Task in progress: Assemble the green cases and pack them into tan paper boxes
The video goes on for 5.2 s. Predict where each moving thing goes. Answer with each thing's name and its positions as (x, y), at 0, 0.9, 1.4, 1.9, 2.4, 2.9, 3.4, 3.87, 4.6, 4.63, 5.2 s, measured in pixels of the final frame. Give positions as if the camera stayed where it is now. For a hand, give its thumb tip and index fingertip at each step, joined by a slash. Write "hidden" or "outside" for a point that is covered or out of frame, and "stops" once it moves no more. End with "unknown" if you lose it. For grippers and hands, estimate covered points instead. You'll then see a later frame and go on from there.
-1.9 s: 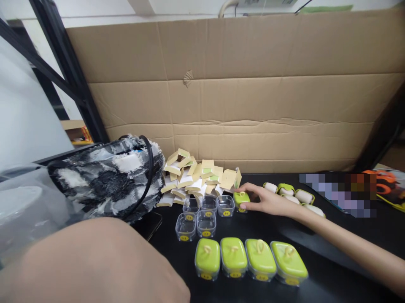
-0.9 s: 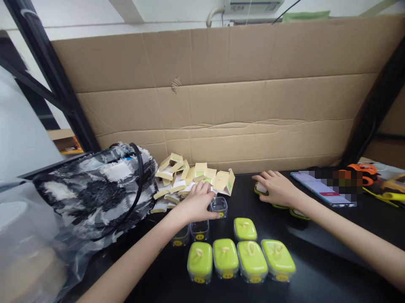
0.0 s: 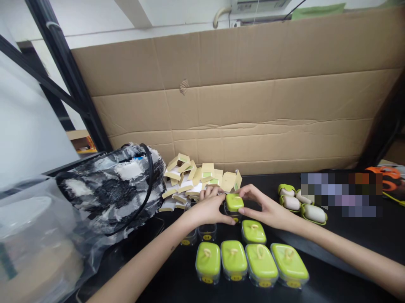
green lid with loop: (235, 202) (232, 206) (240, 205) (270, 226) (272, 231) stops
green lid with loop: (290, 203) (290, 203) (290, 202) (289, 201) (289, 201) (286, 201) (243, 187) (228, 198) stops
clear case base: (232, 215) (233, 216) (241, 214) (269, 237) hidden hidden hidden hidden hidden hidden hidden
clear case base: hidden hidden hidden (212, 206) (213, 207) (229, 200) (228, 200) (228, 206) (228, 206) (228, 206) hidden
clear case base: (207, 232) (207, 232) (207, 232) (209, 226) (209, 228) (230, 217) stops
left hand: (239, 227)/(233, 196) (237, 225)/(229, 199) (234, 225)/(228, 202) (210, 242)/(212, 218) (210, 240)/(213, 215) (233, 230)/(233, 206) (233, 231)/(227, 204) (232, 230)/(225, 198) (230, 229)/(229, 194) (230, 229)/(229, 194) (229, 227)/(230, 206)
right hand: (241, 209)/(240, 200) (239, 214)/(234, 205) (242, 209)/(243, 205) (280, 236)/(275, 225) (286, 208)/(275, 192) (278, 205)/(277, 199) (244, 192)/(246, 183) (231, 204)/(228, 195) (229, 202)/(227, 200) (229, 202)/(228, 200) (276, 185)/(276, 180)

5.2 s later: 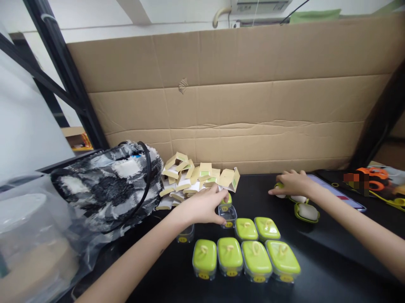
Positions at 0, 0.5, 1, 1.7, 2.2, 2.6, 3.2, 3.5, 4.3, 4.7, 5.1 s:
green lid with loop: (227, 199) (227, 199) (227, 199) (227, 199) (227, 199) (227, 199) (225, 198) (225, 202) (224, 212) (223, 224) (224, 229)
green lid with loop: (281, 189) (287, 205) (275, 196) (235, 200) (227, 210) (226, 211) (227, 213) (228, 214) (209, 225) (205, 229) (203, 229)
clear case base: (227, 216) (228, 217) (227, 216) (228, 219) (228, 223) (228, 223) (228, 224) (229, 224) (210, 236) (205, 239) hidden
left hand: (225, 226)/(227, 205) (225, 228)/(223, 220) (225, 226)/(224, 215) (226, 228)/(221, 213) (227, 228)/(224, 204) (228, 228)/(224, 205) (226, 229)/(227, 195) (231, 227)/(230, 208) (207, 240)/(215, 220) (204, 241)/(212, 223) (189, 222)/(192, 213)
right hand: (272, 185)/(272, 180) (272, 192)/(280, 191) (267, 199)/(264, 195) (237, 209)/(234, 194) (231, 218)/(229, 206) (231, 219)/(234, 214) (232, 200)/(229, 202) (230, 200)/(224, 203) (225, 213)/(225, 207) (226, 220)/(223, 222) (242, 200)/(237, 203)

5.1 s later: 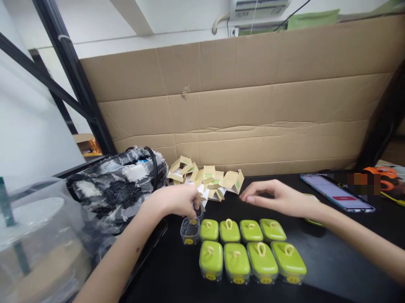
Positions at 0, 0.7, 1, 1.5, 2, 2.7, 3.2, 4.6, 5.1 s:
green lid with loop: (309, 198) (309, 198) (303, 199) (277, 197) (284, 195) (280, 198) (278, 200) (232, 202) (230, 204)
green lid with loop: (315, 221) (315, 221) (313, 214) (295, 211) (297, 215) stops
clear case base: (190, 231) (203, 209) (229, 210) (226, 212) (241, 211) (248, 209) (251, 213) stops
clear case base: (196, 213) (205, 189) (228, 191) (225, 197) (229, 200) (229, 209) (231, 212) (231, 214) (230, 215)
left hand: (195, 223)/(197, 214) (201, 194)/(198, 201) (228, 198)/(224, 201) (227, 209)/(222, 205) (230, 208)/(225, 207) (233, 215)/(235, 216) (229, 214)/(235, 202) (230, 214)/(229, 211) (230, 215)/(229, 210)
right hand: (246, 201)/(241, 204) (302, 201)/(295, 188) (294, 201)/(288, 197) (270, 198)/(264, 193) (250, 200)/(243, 217) (254, 200)/(258, 215) (271, 187)/(268, 187) (227, 207)/(232, 199) (224, 213)/(230, 202)

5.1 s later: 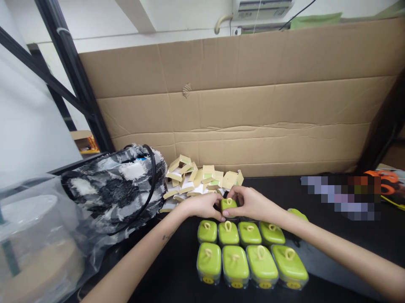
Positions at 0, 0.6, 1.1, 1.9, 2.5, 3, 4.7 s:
green lid with loop: (229, 205) (230, 207) (231, 211) stops
green lid with loop: (297, 216) (297, 216) (297, 216) (294, 212) (251, 206) (251, 210) (251, 213)
right hand: (224, 214)/(230, 203) (225, 219)/(229, 204) (229, 212)/(230, 211) (301, 224)/(285, 210) (251, 214)/(242, 198) (252, 218)/(243, 202) (284, 288)/(249, 213)

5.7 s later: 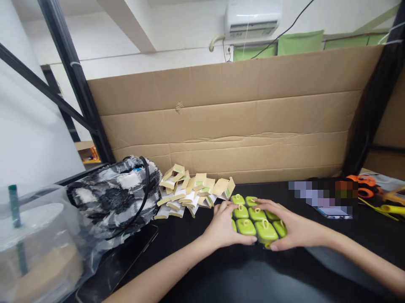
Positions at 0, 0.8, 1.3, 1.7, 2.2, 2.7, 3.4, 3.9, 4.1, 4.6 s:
green-lidded clear case: (257, 215) (262, 200) stops
green-lidded clear case: (233, 227) (239, 213) stops
green-lidded clear case: (246, 229) (253, 212) stops
green-lidded clear case: (266, 232) (271, 214) stops
green-lidded clear case: (281, 229) (287, 214) stops
green lid with loop: (271, 214) (276, 199) stops
green lid with loop: (241, 212) (248, 198) stops
green lid with loop: (237, 200) (243, 190) stops
green lid with loop: (252, 201) (257, 191) stops
tan paper box: (175, 175) (175, 175) (182, 170) (225, 214) (229, 244) (227, 235) (228, 235) (225, 239) (220, 233) (210, 216)
left hand: (257, 247)/(242, 208) (204, 170)/(198, 160) (181, 178)/(185, 173) (209, 238)/(221, 222) (226, 291)/(230, 242) (224, 263)/(227, 236) (224, 263)/(229, 237) (220, 241)/(209, 213) (220, 245)/(205, 208) (205, 225)/(204, 203)
right hand: (273, 251)/(252, 210) (269, 196)/(261, 186) (241, 258)/(228, 242) (249, 243)/(236, 213) (248, 265)/(237, 227) (252, 280)/(233, 264) (248, 261)/(234, 244) (248, 267)/(230, 255) (248, 269)/(228, 255) (215, 178)/(215, 178)

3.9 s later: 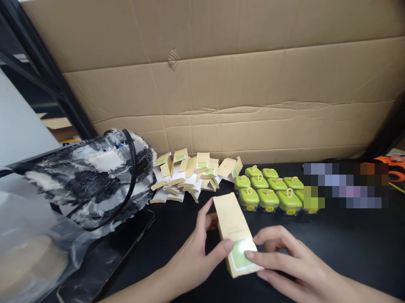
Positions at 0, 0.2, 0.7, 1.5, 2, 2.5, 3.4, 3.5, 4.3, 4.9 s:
tan paper box: (236, 236) (230, 228) (215, 204) (211, 197) stops
tan paper box: hidden hidden (227, 171) (255, 180) (269, 234) (263, 233) (255, 226) (254, 225) (262, 227) (185, 210)
left hand: (229, 237)/(213, 200) (228, 241)/(208, 195) (208, 214)/(206, 188) (215, 223)/(208, 201) (276, 257)/(250, 211) (269, 252)/(251, 214) (255, 237)/(247, 217) (255, 236)/(247, 218) (256, 271)/(239, 201) (184, 222)/(183, 190)
right hand: (265, 268)/(244, 258) (264, 270)/(242, 257) (220, 159)/(220, 159) (270, 156)/(284, 170) (280, 230)/(256, 221) (279, 237)/(256, 225) (283, 277)/(263, 286) (283, 269)/(264, 276) (296, 298)/outside (241, 159)/(243, 155)

